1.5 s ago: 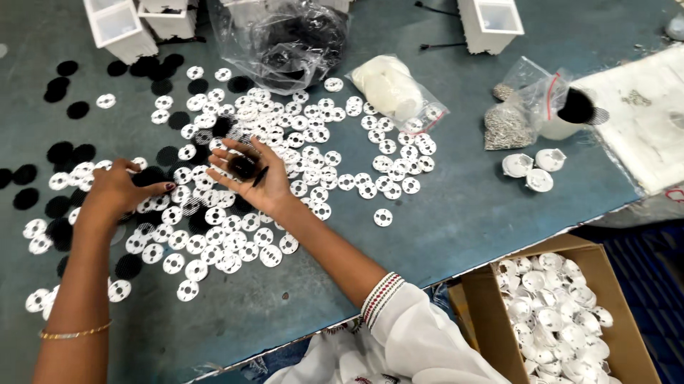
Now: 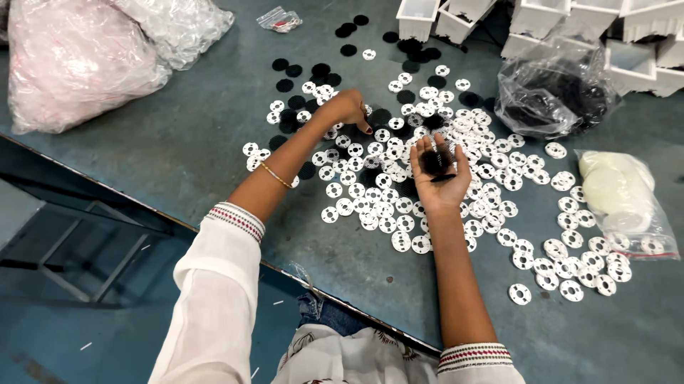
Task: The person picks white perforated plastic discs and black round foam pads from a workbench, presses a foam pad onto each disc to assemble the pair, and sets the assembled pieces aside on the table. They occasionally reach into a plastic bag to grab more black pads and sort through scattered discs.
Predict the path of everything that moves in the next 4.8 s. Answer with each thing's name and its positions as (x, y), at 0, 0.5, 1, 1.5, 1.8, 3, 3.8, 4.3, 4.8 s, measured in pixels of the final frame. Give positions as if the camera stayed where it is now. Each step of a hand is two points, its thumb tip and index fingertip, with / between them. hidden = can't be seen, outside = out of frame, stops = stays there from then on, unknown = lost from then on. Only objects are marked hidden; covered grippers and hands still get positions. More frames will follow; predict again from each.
clear plastic bag of black pads: (554, 91) (554, 91) (554, 91) (554, 91) (554, 91) (551, 120) (530, 122) (535, 116) (549, 108)
bunch of black round pads: (436, 162) (426, 156) (441, 155) (457, 171) (473, 157) hidden hidden hidden hidden
left hand: (371, 134)/(362, 121) (429, 154)/(427, 140) (445, 126)/(445, 121) (495, 141)/(482, 102) (518, 61)/(501, 25) (581, 7)/(559, 5) (574, 77)/(566, 72) (525, 86)/(528, 60) (547, 54)/(552, 58)
right hand: (458, 147)/(438, 137) (459, 146)/(437, 130) (469, 147)/(455, 131) (479, 151)/(465, 131) (504, 154)/(496, 135) (542, 46)/(522, 55) (498, 99)/(510, 94) (555, 107)/(582, 79) (620, 95)/(618, 99)

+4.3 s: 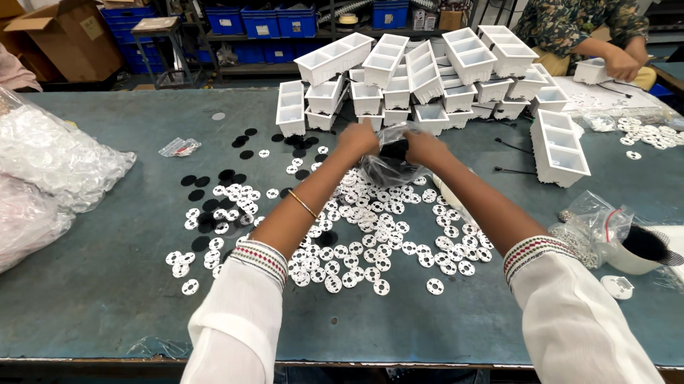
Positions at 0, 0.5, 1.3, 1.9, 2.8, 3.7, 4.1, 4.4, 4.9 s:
clear plastic bag of black pads: (393, 158) (396, 150) (429, 140) (423, 139) stops
bunch of black round pads: hidden hidden hidden hidden (307, 178) (305, 197) (293, 203) (282, 200) (286, 210)
left hand: (374, 141)/(369, 125) (372, 118)/(376, 120) (375, 131)/(357, 126) (332, 190)/(329, 175) (297, 169)/(304, 165) (285, 190)/(308, 182) (285, 188)/(292, 189) (292, 195)/(293, 193) (294, 213)/(292, 213)
right hand: (399, 148)/(406, 128) (427, 131)/(428, 133) (468, 114)/(496, 89) (336, 159)/(349, 150) (329, 174)/(345, 164) (301, 195)/(294, 190) (317, 174)/(310, 171) (317, 189)/(321, 177) (302, 194)/(298, 175)

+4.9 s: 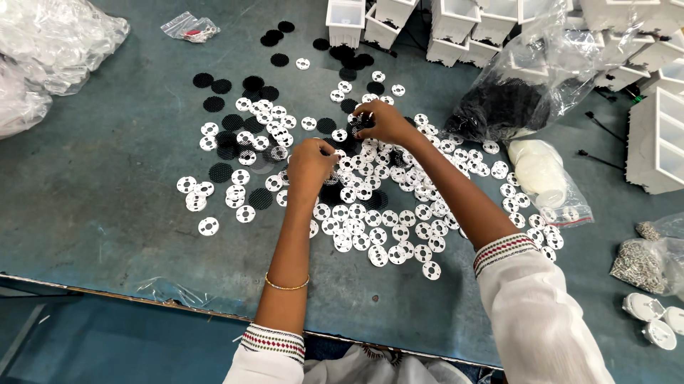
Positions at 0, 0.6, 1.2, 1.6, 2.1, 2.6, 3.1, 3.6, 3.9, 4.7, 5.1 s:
bunch of black round pads: (326, 151) (329, 145) (303, 137) (306, 137) (312, 138) (359, 151) (349, 147) (350, 148) (351, 146) (369, 155) (365, 148)
left hand: (336, 157)/(333, 157) (307, 122)/(332, 123) (290, 122)/(302, 114) (293, 121)/(306, 116) (301, 122)/(314, 119) (346, 130)/(367, 129) (341, 129)/(356, 129) (343, 129)/(359, 131) (344, 128)/(359, 130) (356, 130)/(378, 132) (361, 125)/(373, 134)
right hand: (350, 136)/(348, 110) (339, 132)/(342, 105) (331, 206)/(328, 172) (345, 209)/(333, 185) (357, 203)/(339, 182) (369, 151)/(364, 125) (378, 211)/(389, 192) (379, 209)/(384, 198) (379, 211)/(386, 191) (384, 137)/(384, 125) (353, 69)/(360, 57)

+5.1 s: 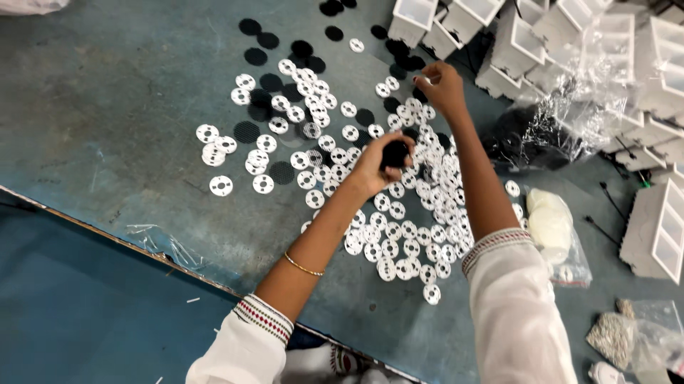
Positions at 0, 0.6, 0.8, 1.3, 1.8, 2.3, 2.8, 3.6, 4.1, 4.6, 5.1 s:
bunch of black round pads: (395, 155) (400, 159) (395, 153) (383, 147) (386, 150) (395, 154) (385, 143) (373, 133) stops
left hand: (399, 131)/(408, 144) (404, 137)/(411, 151) (398, 132)/(405, 144) (383, 126)/(393, 136) (381, 128)/(400, 132) (387, 132)/(408, 133) (375, 122)/(395, 123) (356, 115)/(378, 113) stops
right hand: (407, 72)/(417, 61) (385, 58)/(390, 37) (397, 89)/(394, 71) (422, 144)/(415, 131) (433, 125)/(425, 114) (415, 146)/(406, 138) (415, 136)/(425, 121) (396, 118)/(399, 104) (407, 140)/(405, 120) (418, 168)/(414, 146) (414, 163)/(413, 143)

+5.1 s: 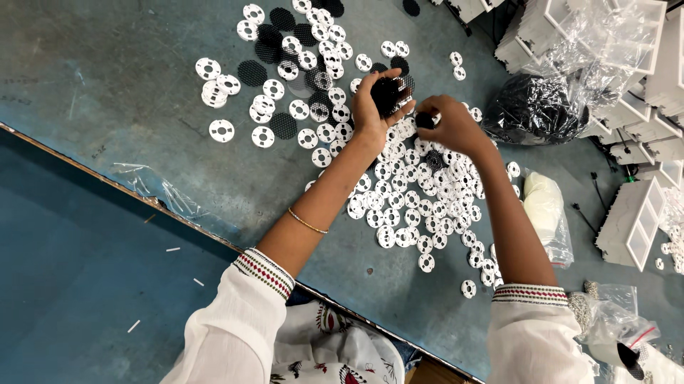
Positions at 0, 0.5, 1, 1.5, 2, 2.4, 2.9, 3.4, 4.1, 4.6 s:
bunch of black round pads: (388, 95) (387, 94) (386, 96) (386, 96) (403, 111) (404, 111) (384, 112) (377, 116) (399, 145) (481, 62)
left hand: (373, 73)/(395, 71) (372, 74)/(394, 73) (371, 74)/(394, 73) (373, 76)/(396, 75) (400, 88)/(416, 91) (398, 87)/(418, 88) (385, 89)/(399, 92) (375, 93)/(393, 96) (411, 125)/(415, 126) (510, 40)/(505, 43)
right hand: (422, 131)/(423, 110) (447, 127)/(447, 103) (448, 130)/(449, 108) (444, 130)/(448, 111) (433, 113)/(433, 80) (439, 122)/(445, 98) (421, 169)/(423, 154) (418, 119)/(425, 100) (427, 175)/(444, 153) (469, 199)/(474, 193)

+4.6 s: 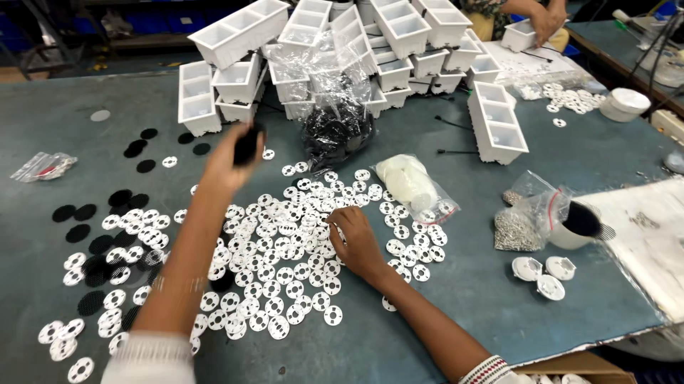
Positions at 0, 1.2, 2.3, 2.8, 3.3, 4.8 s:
clear plastic bag of black pads: (337, 121) (333, 124) (328, 121) (318, 125) stops
small stack of black round pads: hidden hidden hidden (103, 264) (102, 261) (284, 283)
left hand: (247, 120)/(252, 121) (324, 80)/(321, 72) (309, 62)/(310, 52) (114, 269)/(85, 247) (114, 259)/(104, 245) (263, 266)/(285, 261)
right hand: (332, 228)/(330, 222) (332, 230)/(330, 225) (337, 224)/(335, 219) (301, 243)/(297, 240) (251, 280)/(243, 269) (282, 266)/(282, 263)

